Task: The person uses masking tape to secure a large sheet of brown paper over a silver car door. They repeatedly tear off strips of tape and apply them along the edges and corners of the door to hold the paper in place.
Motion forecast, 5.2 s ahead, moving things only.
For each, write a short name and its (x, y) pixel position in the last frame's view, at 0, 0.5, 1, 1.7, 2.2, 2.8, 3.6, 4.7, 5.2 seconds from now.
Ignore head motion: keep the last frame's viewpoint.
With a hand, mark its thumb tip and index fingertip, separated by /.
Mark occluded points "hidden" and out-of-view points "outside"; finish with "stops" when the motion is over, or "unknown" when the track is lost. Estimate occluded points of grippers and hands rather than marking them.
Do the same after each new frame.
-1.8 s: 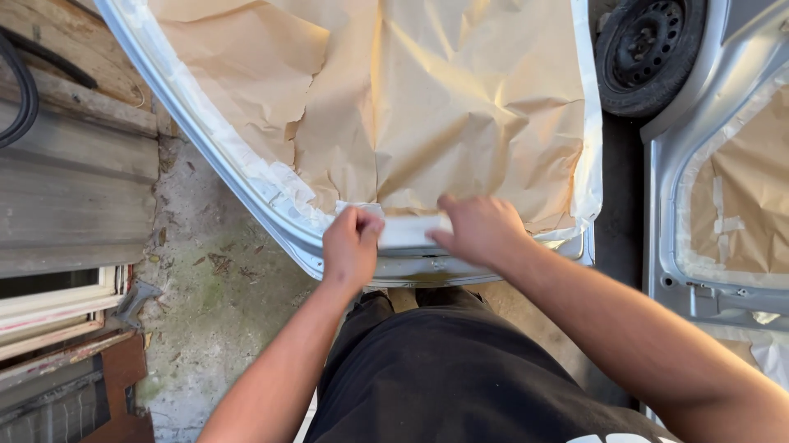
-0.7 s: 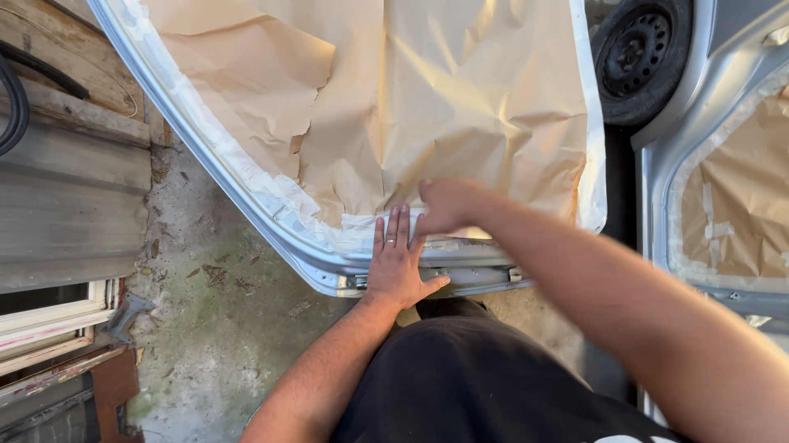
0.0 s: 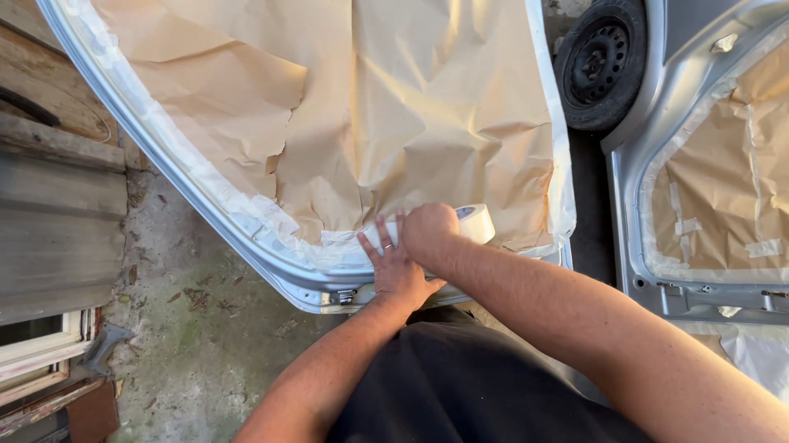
roll of masking tape: (471, 224) (489, 278) (583, 349) (677, 344) (688, 358) (682, 347) (642, 337) (448, 42) (452, 70)
short torn strip of masking tape: hidden hidden hidden hidden hidden hidden (584, 338) (243, 368) (434, 302)
left hand: (443, 283)/(415, 223) (428, 290)/(431, 231) (404, 294)/(392, 239) (626, 328)/(616, 330) (641, 376)/(649, 363) (675, 395)/(657, 338) (589, 359)/(587, 351) (255, 394)/(225, 370) (421, 334)/(424, 299)
right hand: (411, 232)/(420, 238) (465, 320)/(463, 306) (587, 346)/(585, 304) (652, 373)/(648, 295) (664, 374)/(640, 296) (670, 376)/(666, 309) (622, 361)/(593, 286) (442, 82)/(425, 68) (479, 312)/(434, 290)

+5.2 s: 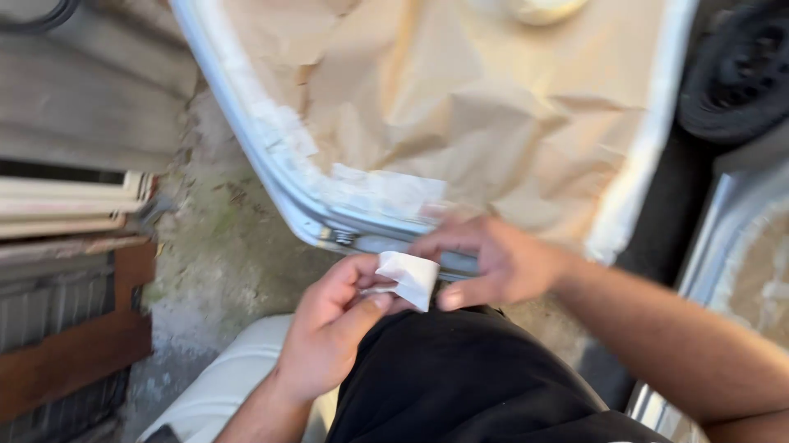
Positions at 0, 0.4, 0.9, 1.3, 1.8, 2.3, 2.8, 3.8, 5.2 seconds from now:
short torn strip of masking tape: (407, 278) (565, 362) (611, 358) (609, 360) (614, 350) (587, 357) (531, 348) (533, 290) (549, 286)
left hand: (382, 306)/(399, 271) (354, 332)/(362, 317) (343, 363)/(345, 372) (367, 373)/(351, 390) (375, 387)/(333, 398) (511, 282)/(501, 245) (497, 285)/(496, 237) (503, 231)/(502, 223) (502, 251)/(498, 249)
right hand: (448, 307)/(412, 265) (578, 368)/(587, 371) (615, 357)/(612, 361) (614, 359)/(608, 361) (614, 350)/(611, 349) (598, 360)/(596, 357) (542, 354)/(544, 334) (528, 308)/(539, 284) (539, 304)/(547, 264)

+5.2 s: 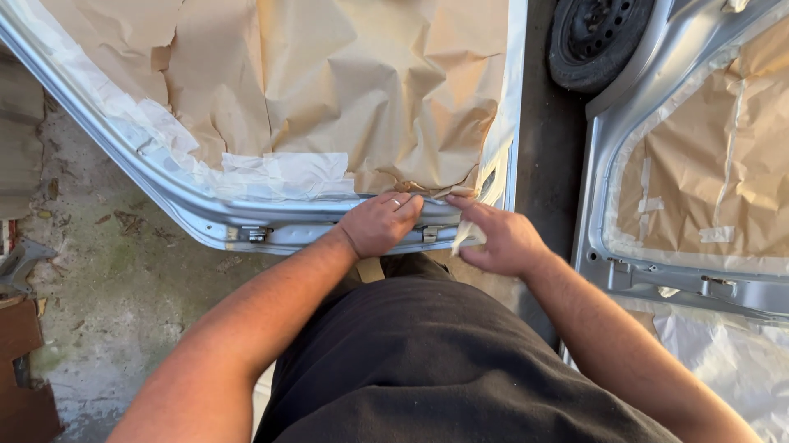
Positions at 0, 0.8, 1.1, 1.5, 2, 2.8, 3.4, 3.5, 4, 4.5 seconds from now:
short torn strip of masking tape: (466, 234) (427, 238) (436, 229) (405, 187) (398, 251) (383, 191) (394, 193) (394, 192) (394, 193) (388, 191)
left hand: (418, 210)/(414, 210) (418, 230)/(427, 200) (418, 227)/(431, 196) (404, 226)/(398, 179) (373, 259)/(364, 225) (334, 192)/(321, 186) (356, 199)/(345, 194) (357, 198)/(344, 193) (357, 197)/(343, 194) (338, 214)/(344, 203)
right hand: (461, 252)/(461, 214) (434, 244)/(447, 220) (440, 241)/(443, 212) (415, 195)/(414, 191) (423, 245)/(419, 226) (422, 203)/(429, 200) (430, 204)/(444, 204) stops

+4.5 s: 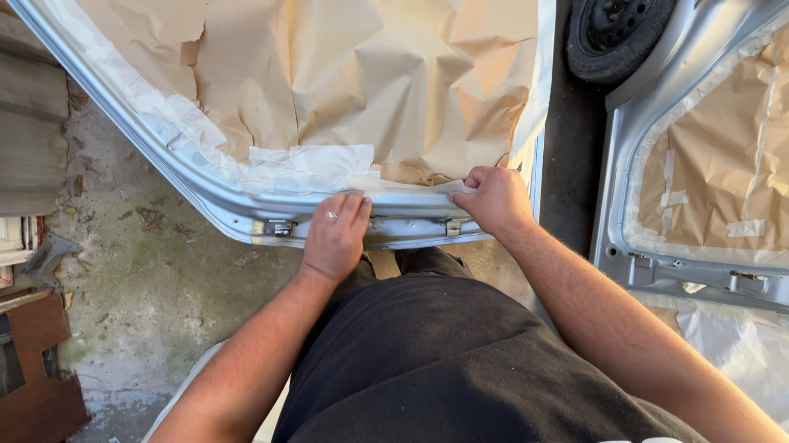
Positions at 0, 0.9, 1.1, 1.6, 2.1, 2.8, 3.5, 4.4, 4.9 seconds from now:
short torn strip of masking tape: (413, 187) (414, 186) (434, 187) (432, 186) (429, 187) (424, 181) (427, 188) (413, 188) (413, 188)
left hand: (364, 210)/(371, 199) (411, 223)/(436, 193) (417, 216)/(443, 194) (419, 235)/(452, 195) (431, 225)/(456, 196) (448, 245)/(464, 194) (440, 252)/(461, 210) (394, 243)/(402, 190) (364, 236)/(369, 180)
right hand: (455, 200)/(468, 199) (457, 200)/(469, 194) (478, 203)/(482, 194) (481, 199)/(481, 193) (494, 200)/(493, 192) (489, 194)/(490, 187) (496, 246)/(484, 225) (426, 259)/(412, 197) (472, 254)/(462, 200)

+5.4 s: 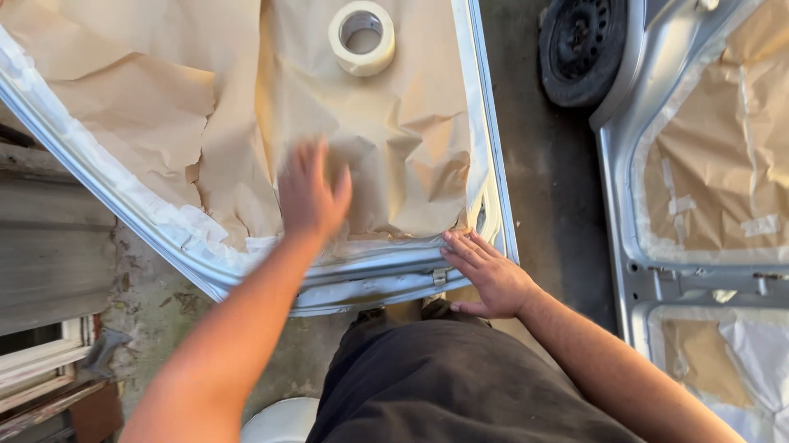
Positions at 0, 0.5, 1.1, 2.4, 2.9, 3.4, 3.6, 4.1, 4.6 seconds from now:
roll of masking tape: (362, 38) (363, 34) (429, 231) (491, 245) (513, 236) (512, 239) (509, 239) (520, 237) (531, 235)
left hand: (347, 168)/(328, 142) (381, 64)/(361, 58) (410, 262)/(384, 223) (326, 238)/(323, 242) (357, 235)/(330, 209) (411, 287)/(384, 228) (420, 290)/(399, 229) (435, 282)/(426, 224) (429, 282)/(426, 225)
right hand: (451, 308)/(444, 251) (456, 298)/(452, 254) (433, 267)/(442, 233) (451, 251)/(455, 223) (457, 233)/(462, 222) (453, 234)/(459, 228) (451, 230)/(456, 228) (436, 247)/(449, 221) (472, 231)/(477, 215)

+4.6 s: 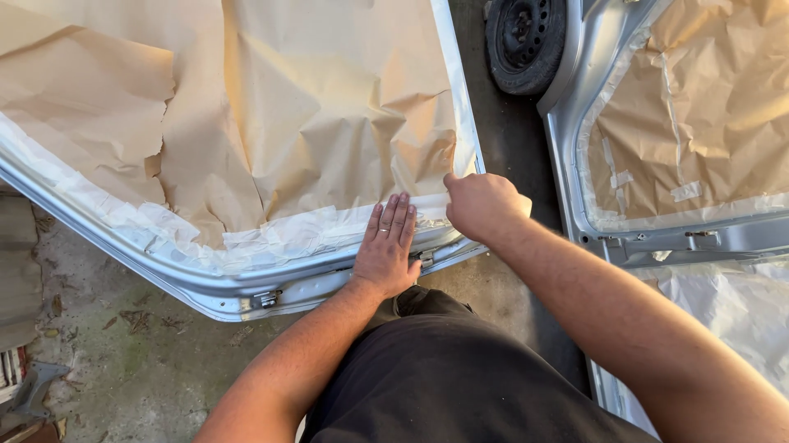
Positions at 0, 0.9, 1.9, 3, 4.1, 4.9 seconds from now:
roll of masking tape: (515, 206) (488, 211) (517, 263) (511, 296) (512, 306) (600, 308)
left hand: (416, 262)/(411, 206) (435, 233)/(439, 189) (372, 263)/(360, 229) (421, 264)/(444, 222) (356, 281)/(332, 232) (441, 220)/(435, 221)
right hand: (458, 207)/(460, 192) (456, 220)/(453, 204) (492, 270)/(493, 258) (501, 301)/(500, 290) (511, 307)/(509, 294) (603, 312)/(595, 296)

